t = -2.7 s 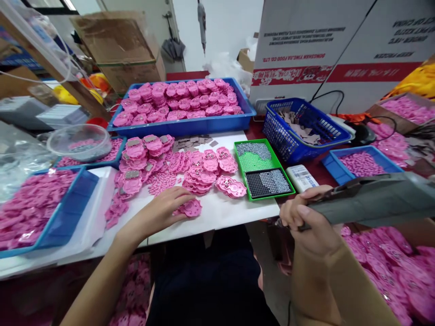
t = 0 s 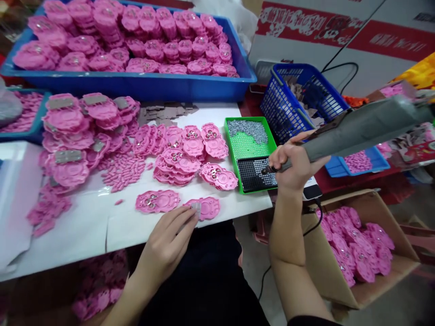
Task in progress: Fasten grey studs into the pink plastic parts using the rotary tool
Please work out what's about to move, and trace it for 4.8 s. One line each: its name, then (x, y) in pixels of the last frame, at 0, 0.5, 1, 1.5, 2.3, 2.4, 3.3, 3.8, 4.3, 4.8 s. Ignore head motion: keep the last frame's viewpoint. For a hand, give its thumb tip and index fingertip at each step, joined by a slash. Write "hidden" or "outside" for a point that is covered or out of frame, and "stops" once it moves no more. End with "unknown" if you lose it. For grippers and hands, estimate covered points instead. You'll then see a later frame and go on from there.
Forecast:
grey electric screwdriver: (350, 134) (347, 153) (343, 181) (325, 187) (302, 192) (298, 192) (264, 198) (261, 177) (254, 167) (245, 154)
pink plastic part: (203, 209) (198, 210) (201, 211) (200, 212) (197, 212) (197, 212) (197, 212) (195, 213) (194, 214) (192, 216)
left hand: (189, 223)/(202, 216) (192, 220)/(200, 210) (201, 222)/(206, 212) stops

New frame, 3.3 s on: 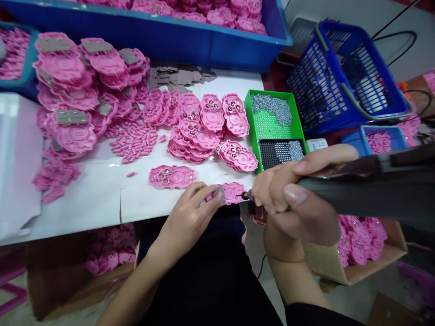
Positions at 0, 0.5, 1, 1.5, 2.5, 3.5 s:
grey electric screwdriver: (367, 186) (342, 159) (332, 146) (310, 130) hidden (425, 115)
small grey plate: (220, 194) (221, 194) (222, 195) (221, 194) (222, 198) (230, 205)
left hand: (220, 203)/(225, 196) (219, 205)/(227, 197) (219, 204)/(227, 196) (220, 204)/(226, 197) (221, 207)/(225, 200) (231, 207)/(234, 195)
right hand: (282, 188)/(312, 176) (239, 165)/(253, 158) (232, 166)/(246, 156) (220, 156)/(232, 150) unknown

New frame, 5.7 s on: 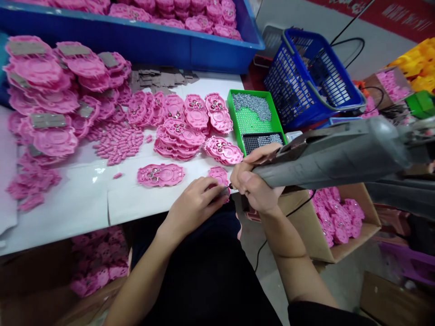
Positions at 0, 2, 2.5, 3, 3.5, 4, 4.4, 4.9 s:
grey electric screwdriver: (326, 158) (311, 134) (423, 106) (378, 99) (374, 94) (367, 94) (399, 136) (320, 141)
pink plastic part: (220, 180) (217, 178) (216, 185) (217, 191) (223, 189) (223, 188) (220, 188) (220, 187)
left hand: (227, 196)/(226, 192) (227, 195)/(226, 188) (227, 198)/(227, 190) (217, 202)/(225, 187) (228, 197)/(230, 187) (228, 195)/(229, 179) (227, 195)/(226, 175) (226, 192)/(224, 172)
right hand: (240, 169)/(252, 162) (234, 162)/(245, 154) (340, 107)/(347, 108) (312, 102)/(315, 106) (304, 107)/(311, 106) (299, 108)/(308, 106) (282, 147)/(294, 141) (244, 155)/(255, 147)

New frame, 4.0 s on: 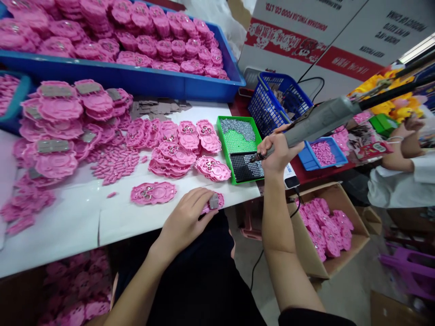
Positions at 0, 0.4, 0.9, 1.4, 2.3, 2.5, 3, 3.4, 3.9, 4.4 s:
grey electric screwdriver: (316, 124) (320, 160) (278, 161) (268, 156) (323, 121) (318, 120) (312, 120) (315, 121) (310, 121) (347, 151)
left hand: (215, 209)/(217, 194) (215, 209)/(214, 190) (214, 206)/(212, 187) (214, 206)/(212, 186) (215, 209)/(219, 199) stops
right hand: (271, 133)/(277, 131) (251, 167)/(260, 162) (224, 172)/(234, 165) (215, 173)/(227, 167) (277, 125)/(284, 125) (273, 129)/(279, 126) (271, 131)/(278, 127) (274, 129)/(279, 127) (271, 127)/(277, 128) (277, 148)/(287, 146)

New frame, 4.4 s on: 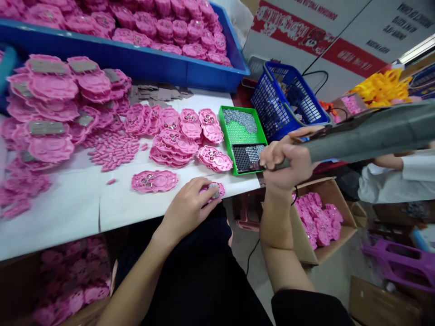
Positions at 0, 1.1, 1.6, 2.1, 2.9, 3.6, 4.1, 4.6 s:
grey electric screwdriver: (357, 140) (294, 162) hidden hidden (354, 174) (376, 178) (374, 180) (373, 181)
pink plastic part: (213, 191) (212, 192) (212, 191) (212, 191) (163, 140) (117, 63) (124, 66) (124, 66)
small grey plate: (214, 190) (214, 191) (214, 191) (214, 190) (168, 137) hidden hidden hidden
left hand: (218, 199)/(220, 190) (219, 196)/(218, 187) (219, 196)/(218, 188) (219, 196)/(218, 187) (171, 148)/(177, 125) (109, 63)/(114, 55) (178, 143)/(181, 131) (178, 145)/(174, 133)
right hand: (286, 138)/(295, 136) (233, 171)/(241, 165) unknown

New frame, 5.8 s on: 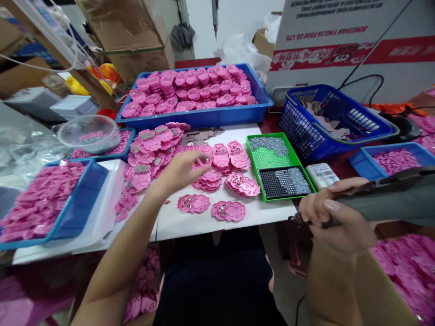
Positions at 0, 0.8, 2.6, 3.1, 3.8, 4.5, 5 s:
grey electric screwdriver: (387, 201) outside (352, 153) (329, 181) (319, 186) (306, 180) (287, 173)
pink plastic part: (228, 211) (228, 211) (228, 211) (227, 211) (228, 211) (238, 220) (240, 220)
small grey plate: hidden hidden (200, 232) (219, 212) (221, 210) (230, 217) (233, 217)
right hand: (323, 199)/(335, 189) (338, 196)/(350, 186) (275, 152)/(282, 145) (277, 183)/(287, 176) (274, 189)/(281, 181) (255, 186)/(264, 182) (237, 186)/(248, 181)

